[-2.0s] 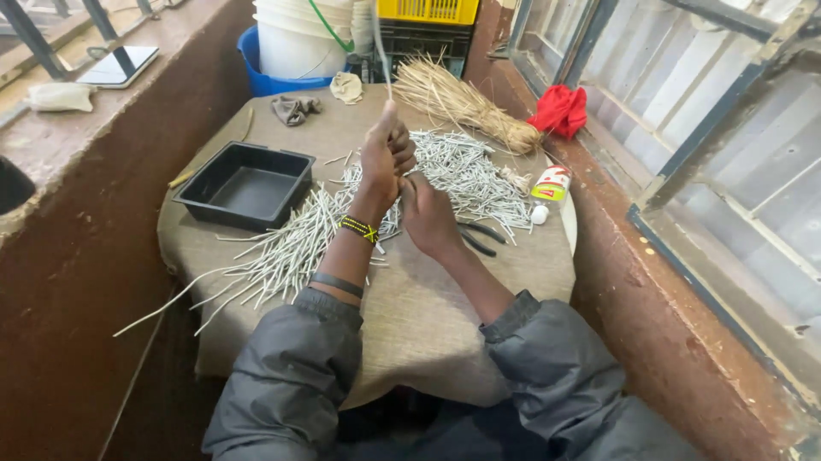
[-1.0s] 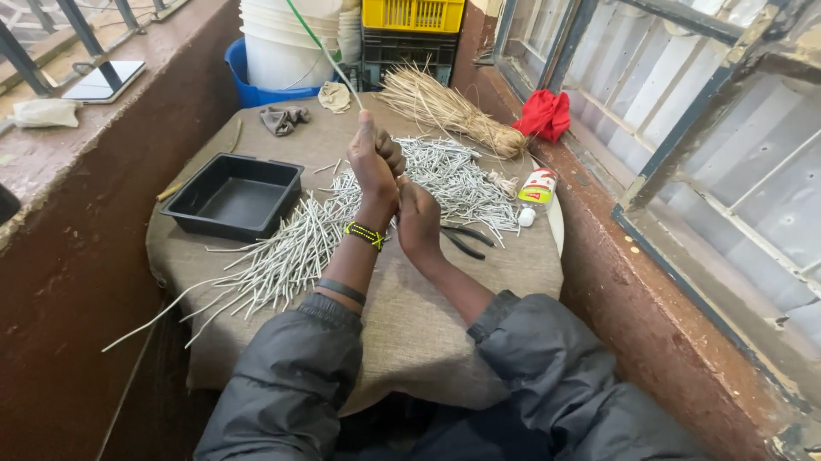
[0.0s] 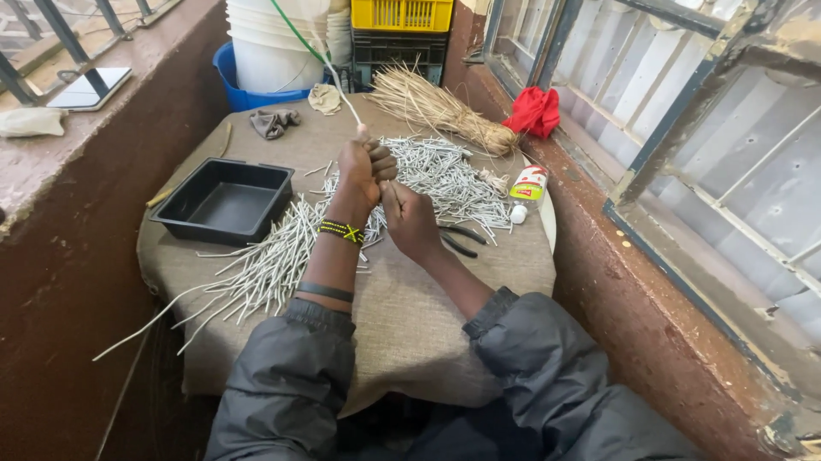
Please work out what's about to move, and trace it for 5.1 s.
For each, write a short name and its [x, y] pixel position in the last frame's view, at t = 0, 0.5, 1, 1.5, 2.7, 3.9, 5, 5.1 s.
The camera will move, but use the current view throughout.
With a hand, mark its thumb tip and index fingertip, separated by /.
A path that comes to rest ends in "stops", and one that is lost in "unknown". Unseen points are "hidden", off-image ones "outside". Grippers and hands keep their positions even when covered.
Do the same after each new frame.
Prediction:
long white wire: [351, 109] [353, 98] [356, 104] [351, 96] [328, 92] [356, 91] [374, 108] [378, 110]
left hand: [360, 127]/[366, 151] [359, 106]/[368, 140] [362, 119]/[382, 140] [352, 114]/[371, 134] [332, 107]/[355, 132] [369, 105]/[381, 149] [391, 126]/[397, 159] [394, 128]/[398, 161]
right hand: [387, 183]/[391, 213] [386, 184]/[383, 195] [389, 180]/[385, 196] [379, 188]/[390, 208] [383, 222]/[370, 230] [408, 204]/[399, 208] [406, 213]/[398, 236] [406, 212]/[399, 238]

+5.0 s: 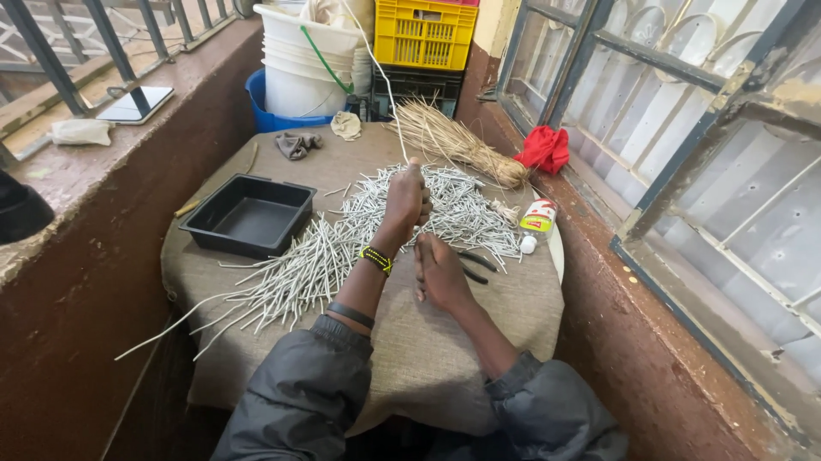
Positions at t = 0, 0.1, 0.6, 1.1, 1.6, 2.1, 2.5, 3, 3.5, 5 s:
long white wire: [400, 138] [403, 140] [415, 141] [461, 129] [457, 110] [408, 142] [416, 152] [448, 179] [446, 194] [443, 204]
black-handled pliers: [471, 262] [471, 262] [471, 262] [471, 262] [471, 262] [471, 262] [457, 246] [455, 227] [442, 214] [430, 215]
left hand: [413, 155]/[417, 185] [416, 157]/[418, 188] [426, 157]/[420, 189] [450, 209]/[435, 229] [549, 459]/outside [428, 151]/[420, 175] [414, 163]/[435, 181] [431, 205]/[434, 215] [450, 218]/[426, 170] [422, 219]/[414, 245]
right hand: [423, 236]/[414, 257] [423, 235]/[415, 260] [413, 241]/[408, 264] [452, 153]/[442, 168] [448, 128]/[443, 137] [420, 226]/[412, 228] [450, 264]/[461, 248] [456, 232]/[455, 228] [440, 218]/[434, 226] [406, 231]/[416, 248]

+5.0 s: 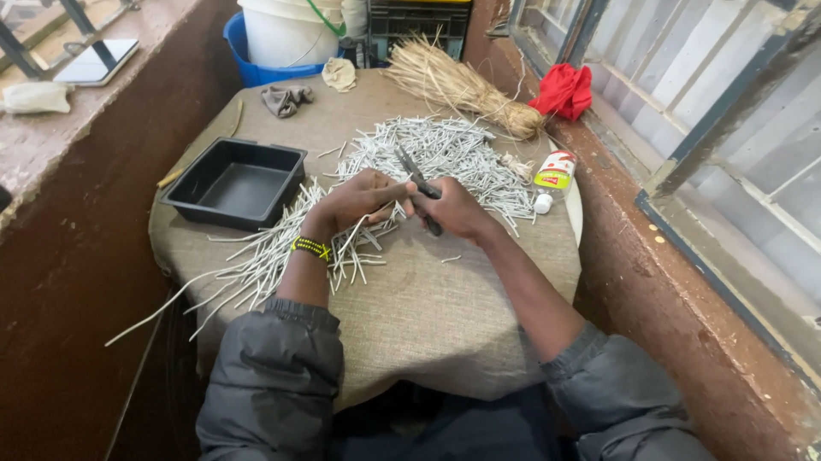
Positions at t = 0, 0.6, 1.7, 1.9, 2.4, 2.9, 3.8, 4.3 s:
black-handled pliers: [422, 187] [416, 186] [416, 204] [415, 206] [429, 197] [426, 190] [422, 201] [413, 191]
left hand: [419, 184]/[411, 214] [411, 189]/[409, 213] [401, 183]/[403, 203] [398, 182]/[402, 202] [393, 180]/[399, 201] [403, 193]/[406, 214] [399, 192]/[403, 211] [404, 198]/[402, 217]
right hand: [402, 199]/[414, 217] [411, 191]/[420, 214] [414, 209]/[428, 216] [421, 209]/[416, 208] [439, 193]/[430, 214] [432, 182]/[425, 204] [423, 193]/[424, 216] [409, 193]/[409, 198]

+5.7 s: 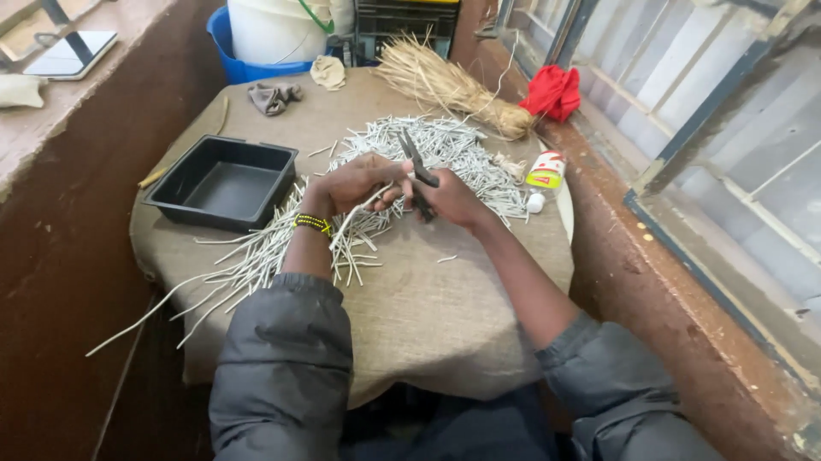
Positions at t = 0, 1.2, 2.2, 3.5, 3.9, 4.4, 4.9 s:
long white wire: [439, 147] [437, 158] [441, 159] [434, 172] [464, 153] [502, 129] [506, 132]
black-handled pliers: [418, 170] [414, 181] [410, 179] [407, 184] [417, 172] [392, 213] [512, 174]
left hand: [412, 165]/[411, 194] [403, 191]/[402, 215] [393, 189]/[396, 213] [384, 188]/[386, 212] [330, 186]/[352, 185] [310, 192]/[311, 186] [490, 184]/[529, 172]
right hand: [400, 180]/[409, 202] [402, 192]/[415, 216] [389, 198]/[409, 221] [399, 189]/[403, 217] [405, 175]/[395, 183] [379, 221]/[378, 236] [491, 183]/[462, 208]

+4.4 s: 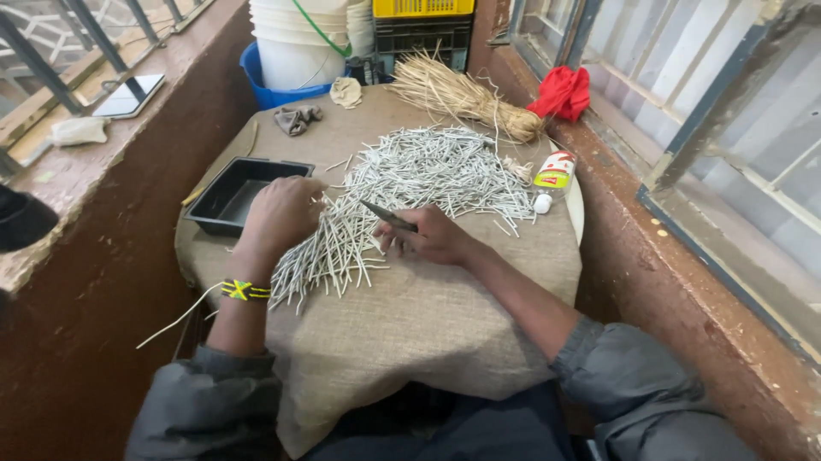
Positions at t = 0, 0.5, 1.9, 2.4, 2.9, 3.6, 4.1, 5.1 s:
long white wire: [495, 134] [505, 137] [405, 114] [445, 124] [430, 141] [420, 161] [424, 160] [433, 150]
black-handled pliers: [394, 220] [502, 177] [326, 428] [359, 415] [431, 200] [420, 203] [423, 199] [418, 193]
left hand: [323, 204]/[325, 199] [497, 187]/[535, 174] [322, 80]/[357, 103] [335, 105]/[346, 138] [355, 143]/[369, 180] [395, 166]/[396, 210] [396, 165]/[398, 206] [380, 166]/[388, 202]
right hand: [381, 228]/[383, 242] [481, 187]/[456, 212] [313, 451]/[312, 412] outside/[347, 446] [425, 202]/[424, 190] [405, 222]/[422, 233] [402, 209]/[407, 225] [401, 211]/[423, 233]

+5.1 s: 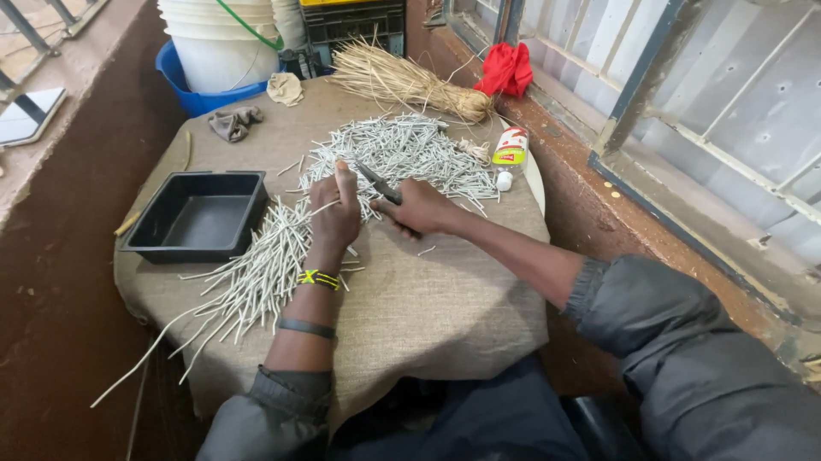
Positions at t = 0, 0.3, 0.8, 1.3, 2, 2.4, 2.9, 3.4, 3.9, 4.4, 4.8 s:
long white wire: [398, 143] [377, 137] [412, 120] [412, 120] [415, 132] [383, 131] [384, 151] [382, 161] [382, 157] [395, 157] [396, 156]
black-handled pliers: [382, 188] [380, 199] [377, 216] [386, 205] [429, 164] [430, 162] [405, 170] [407, 173] [399, 176] stops
left hand: [339, 165]/[352, 202] [323, 166]/[340, 199] [307, 184]/[302, 220] [281, 206]/[286, 195] [387, 194]/[384, 188] [371, 139]/[377, 158] [349, 130]/[366, 186] [354, 134]/[362, 197] [360, 137]/[363, 197] [366, 145]/[359, 197] [363, 155]/[355, 196]
right hand: [367, 210]/[393, 229] [368, 212]/[391, 236] [365, 224]/[372, 249] [372, 213]/[378, 239] [412, 161]/[410, 183] [418, 181]/[426, 196] [396, 187]/[409, 190] [392, 184]/[407, 200] [386, 188]/[389, 206] [382, 196]/[390, 212] [381, 195]/[387, 211]

